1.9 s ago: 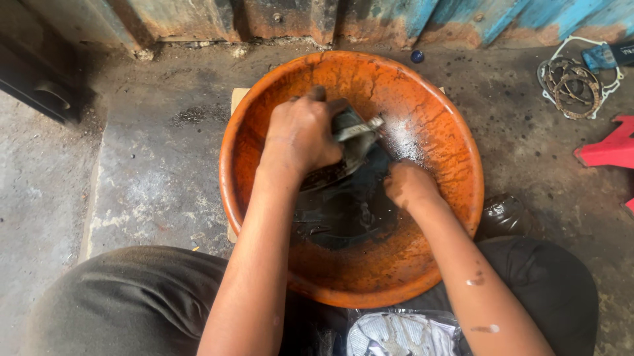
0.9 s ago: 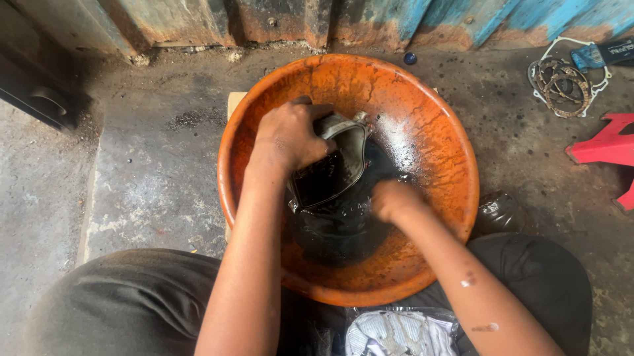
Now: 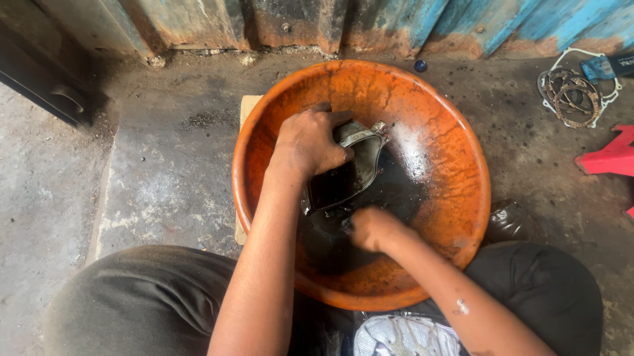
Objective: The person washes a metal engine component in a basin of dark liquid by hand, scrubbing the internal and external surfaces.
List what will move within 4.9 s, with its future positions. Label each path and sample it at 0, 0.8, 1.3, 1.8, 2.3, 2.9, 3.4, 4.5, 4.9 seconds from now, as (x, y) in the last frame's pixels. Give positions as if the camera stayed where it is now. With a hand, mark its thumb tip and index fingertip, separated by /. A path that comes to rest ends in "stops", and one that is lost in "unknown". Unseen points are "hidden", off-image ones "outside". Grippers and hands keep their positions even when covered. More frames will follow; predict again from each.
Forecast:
gray metal engine valve cover: (341, 170) (343, 170) (342, 169) (341, 167) (341, 168) (342, 167) (342, 165) (337, 171) (353, 158)
left hand: (346, 152)/(349, 115) (346, 151)/(347, 111) (346, 153)/(349, 114) (344, 151)/(346, 114) (345, 152)/(347, 115) (346, 152)/(348, 109) (345, 152)/(345, 109) (342, 148)/(325, 108) (343, 140)/(332, 80)
right hand: (357, 228)/(359, 226) (367, 225)/(375, 228) (380, 184)/(381, 193) (339, 209)/(339, 208) (387, 215)/(390, 215) (391, 192)/(385, 193) (356, 200)/(343, 190) (385, 191)/(389, 191) (352, 184)/(342, 183)

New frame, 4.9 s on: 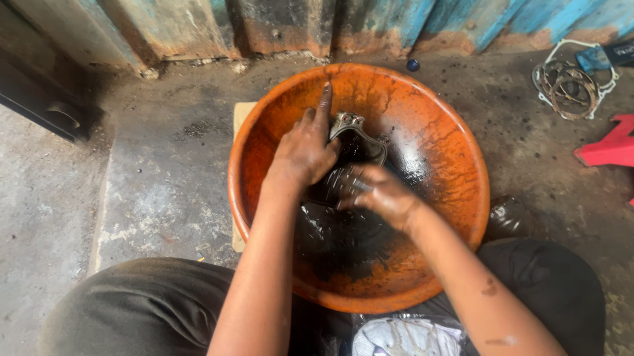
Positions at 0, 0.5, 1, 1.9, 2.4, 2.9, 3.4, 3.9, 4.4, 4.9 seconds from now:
gray metal engine valve cover: (347, 160) (350, 159) (356, 155) (362, 155) (368, 159) (370, 137) (368, 154) (361, 131) (357, 133) (376, 120)
left hand: (336, 143)/(321, 83) (332, 145)/(316, 84) (338, 150)/(313, 118) (322, 146)/(321, 138) (336, 119)/(327, 144) (328, 124)/(331, 131) (351, 126)/(332, 131) (322, 134)/(312, 108) (338, 118)/(308, 96) (335, 140)/(334, 123)
right hand: (348, 186)/(339, 185) (357, 226)/(364, 227) (388, 174)/(388, 175) (424, 136)/(414, 133) (407, 152)/(397, 159) (397, 153)/(416, 103) (390, 166)/(392, 161) (394, 151)/(413, 95) (381, 145)/(382, 144) (417, 130)/(422, 99)

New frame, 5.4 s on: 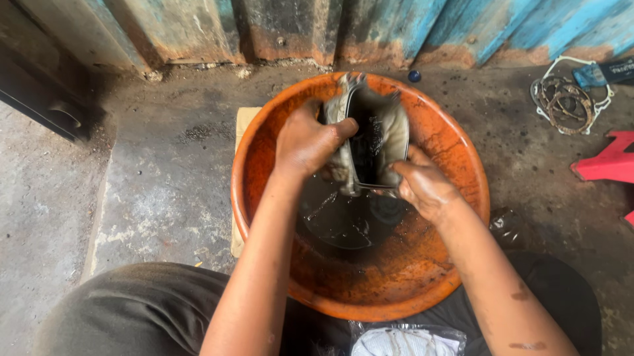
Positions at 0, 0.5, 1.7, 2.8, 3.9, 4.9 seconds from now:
gray metal engine valve cover: (368, 136) (396, 148) (378, 167) (379, 147) (377, 151) (377, 122)
left hand: (348, 128)/(325, 113) (349, 145)/(353, 150) (344, 133)/(342, 159) (353, 110)/(333, 110) (341, 109)/(319, 110) (345, 105)/(328, 84)
right hand: (394, 165)/(404, 145) (439, 135)/(449, 120) (429, 149)/(410, 162) (410, 159)/(406, 142) (443, 149)/(401, 141) (413, 140)/(388, 136)

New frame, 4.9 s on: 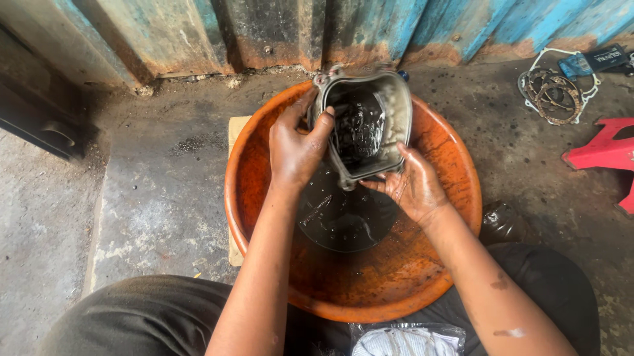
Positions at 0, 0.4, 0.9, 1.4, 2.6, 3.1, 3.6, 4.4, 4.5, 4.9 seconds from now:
gray metal engine valve cover: (364, 126) (369, 138) (350, 146) (360, 152) (357, 171) (346, 134) (356, 151) (356, 141) (349, 144) (352, 122)
left hand: (330, 111)/(313, 90) (327, 128)/(332, 136) (332, 130)/(314, 117) (332, 131)/(329, 143) (319, 155)/(318, 174) (292, 121)/(294, 122) (326, 135)/(313, 144) (322, 134)/(329, 147) (321, 132)/(318, 143) (307, 116)/(308, 106)
right hand: (400, 141)/(377, 138) (401, 146)/(419, 108) (376, 168)/(369, 166) (388, 173)/(409, 132) (390, 162)/(385, 163) (374, 170)/(398, 128) (391, 145)/(385, 148) (390, 132)/(389, 113) (389, 138)/(382, 135) (373, 157)/(412, 112)

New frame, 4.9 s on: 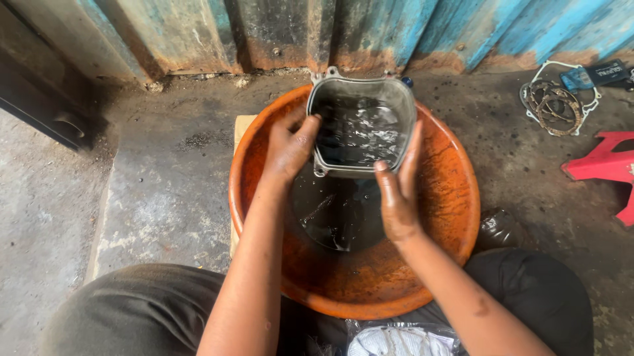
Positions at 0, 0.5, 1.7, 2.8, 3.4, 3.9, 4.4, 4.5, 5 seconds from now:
gray metal engine valve cover: (362, 125) (370, 130) (380, 134) (415, 130) (380, 166) (438, 116) (362, 126) (363, 134) (383, 140)
left hand: (318, 116)/(320, 107) (332, 127)/(318, 116) (359, 120)/(315, 71) (377, 131)/(362, 106) (343, 120)/(330, 146) (380, 135)/(389, 137) (333, 106)/(313, 93) (334, 112)/(316, 99) (262, 96)/(251, 80)
right hand: (381, 159)/(421, 118) (411, 143)/(429, 106) (405, 152)/(402, 121) (461, 121)/(449, 118) (425, 149)/(416, 158) (549, 104)/(505, 95) (408, 138)/(383, 131) (386, 155)/(380, 149) (412, 165)/(411, 150)

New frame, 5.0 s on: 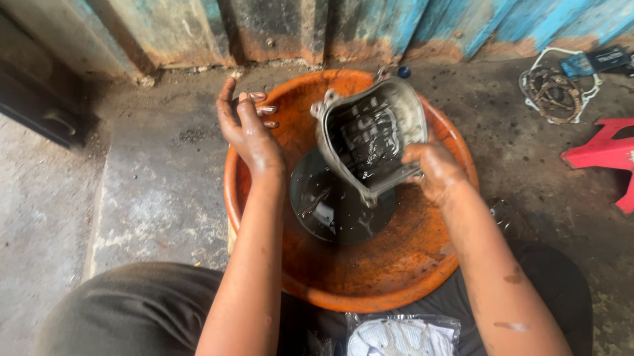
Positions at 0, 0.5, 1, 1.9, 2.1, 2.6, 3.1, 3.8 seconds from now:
gray metal engine valve cover: (373, 135) (367, 155) (352, 172) (360, 173) (358, 155) (362, 129) (364, 128) (330, 147)
left hand: (246, 96)/(234, 80) (251, 115)/(240, 90) (254, 122)/(245, 101) (267, 120)/(271, 108) (293, 118)/(305, 135) (294, 120)/(327, 88) (293, 118)/(330, 81) (286, 129)/(283, 122)
right hand: (404, 159)/(402, 144) (390, 173)/(392, 158) (382, 180)/(382, 173) (383, 199)/(388, 169) (385, 186)/(394, 144) (405, 149)/(427, 114) (410, 152)/(431, 119) (404, 155)/(389, 146)

